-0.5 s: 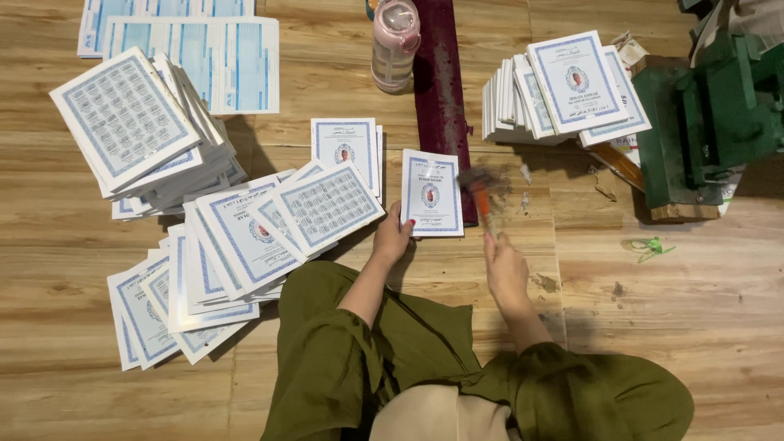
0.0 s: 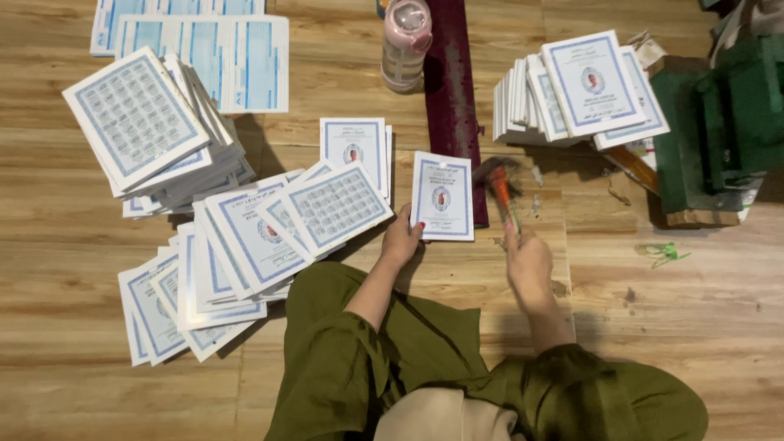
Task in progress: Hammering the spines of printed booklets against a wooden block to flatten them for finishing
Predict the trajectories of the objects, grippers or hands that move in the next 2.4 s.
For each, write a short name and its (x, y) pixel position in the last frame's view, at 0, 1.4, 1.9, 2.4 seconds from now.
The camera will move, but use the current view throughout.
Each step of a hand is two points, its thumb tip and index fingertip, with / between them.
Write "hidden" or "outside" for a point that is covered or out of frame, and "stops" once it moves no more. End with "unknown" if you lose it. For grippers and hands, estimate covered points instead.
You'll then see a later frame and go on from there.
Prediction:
hammer with orange handle: (502, 192) (512, 201) (489, 222) (502, 191)
small bunch of white booklets with blue borders: (442, 197) (445, 171) stops
left hand: (424, 225)/(416, 205) (427, 198)/(421, 181) stops
right hand: (504, 227)/(505, 252) (509, 240)/(506, 257) (493, 259)/(500, 272) (509, 226)/(513, 245)

